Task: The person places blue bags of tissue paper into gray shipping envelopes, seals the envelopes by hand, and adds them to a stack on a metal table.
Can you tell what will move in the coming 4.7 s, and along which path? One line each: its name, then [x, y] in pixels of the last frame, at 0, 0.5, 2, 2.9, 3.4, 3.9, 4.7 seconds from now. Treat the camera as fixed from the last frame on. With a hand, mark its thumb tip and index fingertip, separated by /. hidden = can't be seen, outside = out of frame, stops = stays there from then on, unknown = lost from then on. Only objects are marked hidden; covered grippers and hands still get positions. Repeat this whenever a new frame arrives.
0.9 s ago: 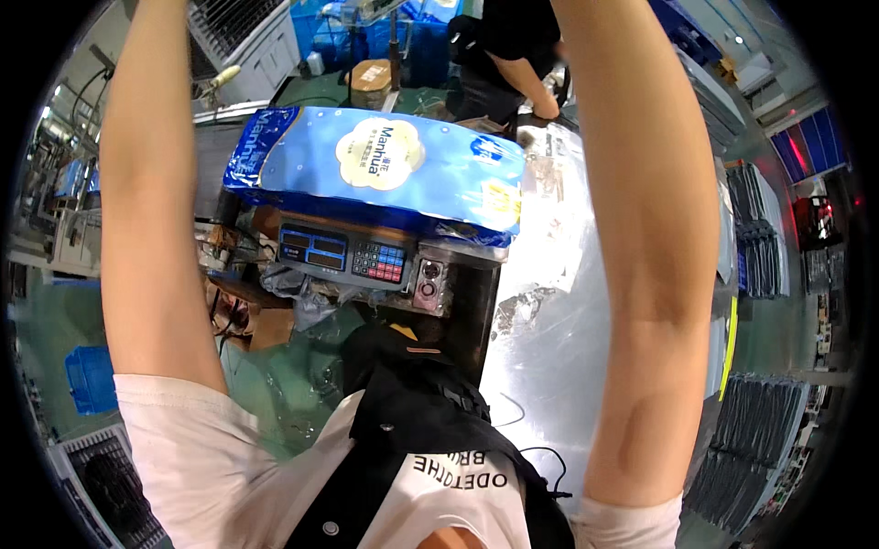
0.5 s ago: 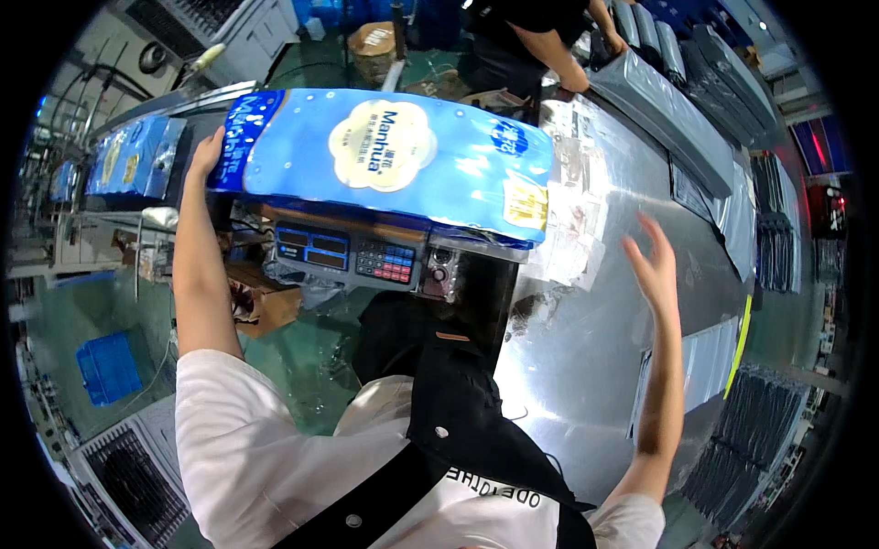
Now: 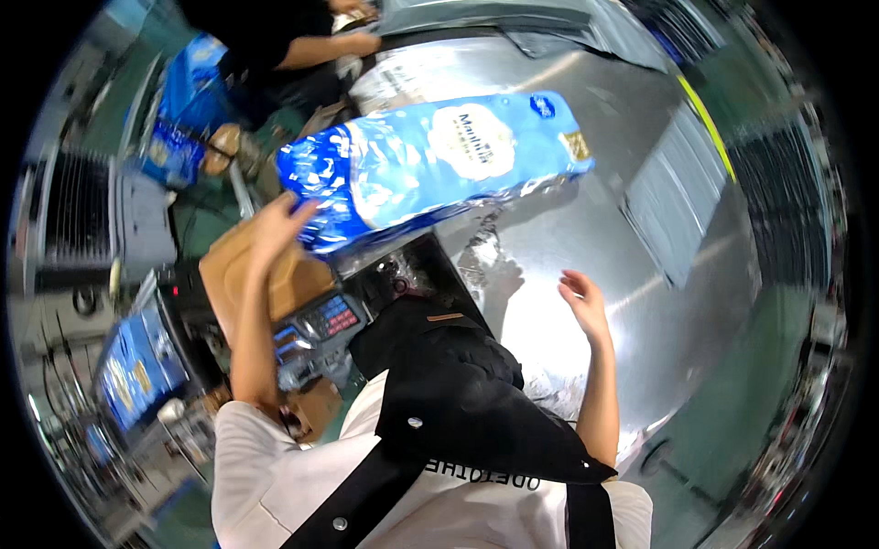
blue Manhua tissue paper bag: [437, 167] [575, 157] [578, 312] [566, 311] [571, 301] [571, 301] hidden
gray plastic shipping envelope: [679, 189] [679, 189] [679, 189] [688, 217] [723, 219] [688, 243] [657, 300]
left hand: [317, 204]/[300, 210] [482, 212]/[476, 194] [522, 329]/[523, 309] [641, 190]/[641, 190] [639, 189]/[646, 188] [553, 259]/[548, 251] [514, 302]/[496, 304]
right hand: [560, 288]/[564, 273] [544, 346]/[552, 338] [679, 284]/[694, 286] [689, 234]/[684, 241] [692, 260]/[702, 259] [617, 335]/[617, 334] [575, 381]/[571, 388]

